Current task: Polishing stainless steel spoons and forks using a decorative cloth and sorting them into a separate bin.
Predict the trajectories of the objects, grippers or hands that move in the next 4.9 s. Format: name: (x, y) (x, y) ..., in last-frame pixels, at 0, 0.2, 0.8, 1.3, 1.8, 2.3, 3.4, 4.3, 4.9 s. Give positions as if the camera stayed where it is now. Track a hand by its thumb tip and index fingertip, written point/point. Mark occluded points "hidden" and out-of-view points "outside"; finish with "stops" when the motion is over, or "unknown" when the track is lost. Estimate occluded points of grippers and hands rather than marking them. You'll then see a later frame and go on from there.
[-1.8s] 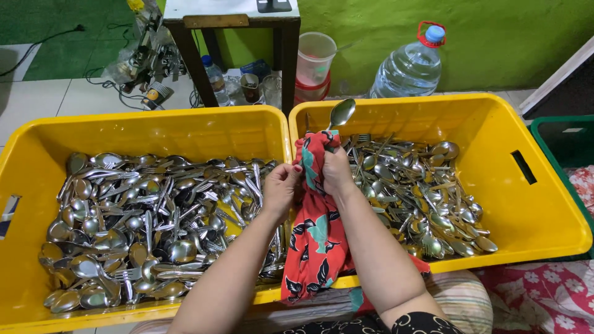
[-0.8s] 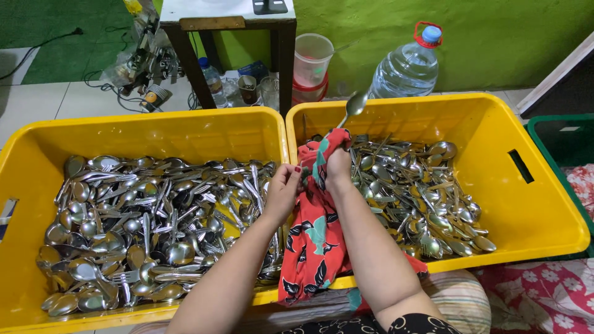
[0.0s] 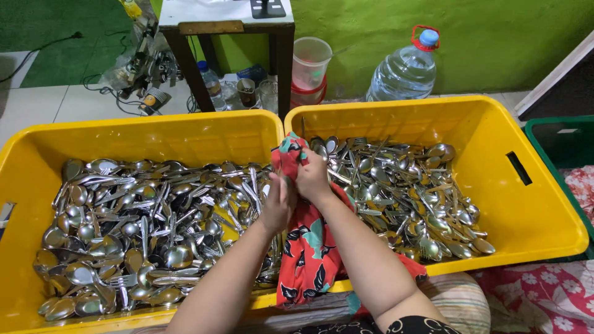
red floral cloth: (309, 227) (309, 228) (310, 240) (311, 212) (311, 214) (311, 213) (308, 218) (314, 226) (316, 227)
steel spoon: hidden hidden hidden hidden hidden hidden (252, 157) (304, 174) (309, 176)
left hand: (273, 179)/(286, 168) (294, 189)/(289, 162) (331, 211)/(318, 158) (263, 188)/(256, 188) (278, 225)/(267, 223) (259, 204)/(255, 204) (242, 152)/(249, 148) (305, 183)/(310, 187) (310, 187)/(312, 194)
right hand: (291, 159)/(286, 163) (291, 154)/(289, 165) (320, 153)/(311, 158) (345, 141)/(324, 143) (343, 137)/(326, 139) (341, 136)/(327, 138) (293, 165)/(303, 140) (313, 146)/(310, 139) (320, 148)/(321, 131)

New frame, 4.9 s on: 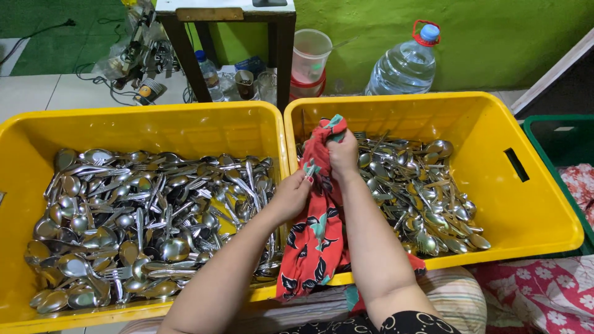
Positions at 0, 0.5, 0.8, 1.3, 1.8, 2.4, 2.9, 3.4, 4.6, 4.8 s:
steel spoon: (310, 169) hidden hidden hidden hidden hidden (311, 128) (315, 122) (365, 117) (355, 118)
left hand: (311, 180)/(312, 187) (313, 180)/(314, 188) (302, 174)/(309, 178) (303, 173)/(315, 174) (311, 179)/(314, 188) (300, 169)/(304, 178) (295, 166)/(301, 179) (289, 164)/(297, 173) (335, 206)/(339, 160) (327, 195)/(319, 182)
right hand: (321, 141)/(322, 123) (337, 132)/(331, 127) (322, 146)/(318, 138) (311, 143)/(319, 120) (344, 137)/(340, 134) (319, 139)/(310, 138) (310, 147)/(304, 138) (301, 158)/(298, 148) (336, 129)/(312, 125) (337, 135)/(313, 132)

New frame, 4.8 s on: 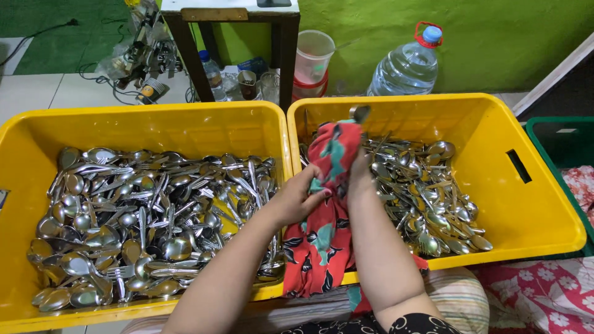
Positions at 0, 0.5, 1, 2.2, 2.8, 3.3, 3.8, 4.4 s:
red floral cloth: (323, 213) (311, 204) (307, 223) (307, 234) (304, 210) (303, 208) stops
steel spoon: (356, 119) (334, 116) (278, 144) (265, 139) hidden hidden hidden hidden
left hand: (328, 195)/(321, 182) (287, 161)/(285, 165) (278, 156)/(285, 155) (259, 141)/(268, 138) (268, 222)/(261, 219) (244, 217)/(240, 209) (264, 231)/(254, 230) (244, 242)/(240, 233)
right hand: (338, 135)/(315, 132) (320, 153)/(318, 150) (289, 182)/(281, 178) (280, 183)/(277, 184) (323, 136)/(311, 135) (319, 137)/(311, 141) (321, 133)/(318, 143) (324, 135)/(327, 152)

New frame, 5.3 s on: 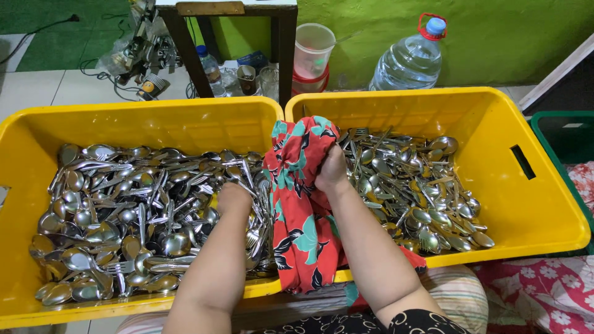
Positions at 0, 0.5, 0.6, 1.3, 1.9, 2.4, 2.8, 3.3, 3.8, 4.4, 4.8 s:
steel spoon: hidden hidden hidden (283, 146) (305, 159) (308, 161) (310, 162) (306, 162) hidden hidden hidden
left hand: (235, 192)/(229, 193) (270, 188)/(264, 189) (275, 191)/(266, 189) (277, 162)/(281, 157) (301, 170)/(304, 178) (298, 169)/(301, 178) (306, 175)/(307, 178) (304, 171)/(307, 178) (303, 170)/(304, 181) (300, 175)/(291, 178) (308, 174)/(302, 182)
right hand: (316, 138)/(319, 149) (309, 135)/(316, 146) (305, 137)/(313, 145) (292, 147)/(306, 135) (322, 136)/(318, 136) (308, 144)/(310, 133) (332, 130)/(329, 137) (320, 132)/(325, 135) (310, 137)/(316, 132) (302, 142)/(311, 140) (336, 127)/(331, 137)

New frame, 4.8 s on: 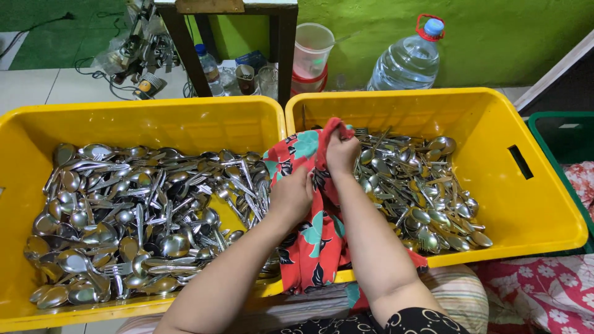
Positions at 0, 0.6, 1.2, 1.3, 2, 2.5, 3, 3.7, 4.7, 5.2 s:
steel spoon: hidden (303, 140) (309, 145) (307, 144) (299, 135) (311, 163) (310, 166) (308, 169) hidden hidden
left hand: (310, 176)/(305, 184) (299, 170)/(300, 177) (305, 170)/(305, 176) (306, 173)/(305, 179) (296, 170)/(302, 167) (310, 175)/(314, 183) (306, 173)/(310, 184) (309, 175)/(308, 183) (307, 176)/(308, 184) (302, 172)/(305, 178)
right hand: (338, 128)/(333, 138) (321, 128)/(321, 130) (326, 135)/(322, 134) (332, 132)/(327, 133) (311, 147)/(307, 142) (333, 136)/(330, 134) (308, 151)/(317, 125) (324, 140)/(320, 144) (330, 139)/(323, 141) (302, 149)/(309, 123)

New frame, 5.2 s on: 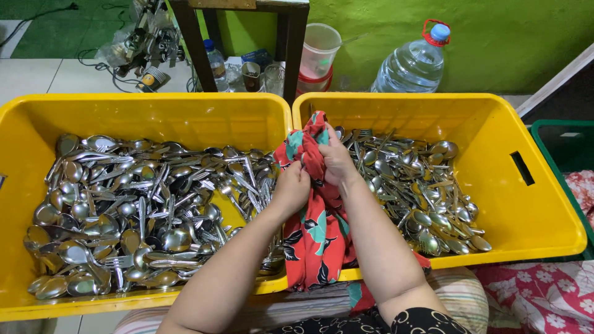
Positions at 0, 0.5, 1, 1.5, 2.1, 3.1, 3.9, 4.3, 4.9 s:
steel spoon: hidden (312, 169) (312, 165) (304, 142) (311, 166) (310, 161) (311, 164) (316, 164) (305, 161)
right hand: (308, 147)/(316, 122) (323, 144)/(328, 125) (332, 138)/(329, 140) (311, 146)/(307, 140) (331, 139)/(330, 144) (333, 140)/(326, 139) (312, 137)/(322, 126) (336, 134)/(331, 135) (306, 143)/(316, 126)

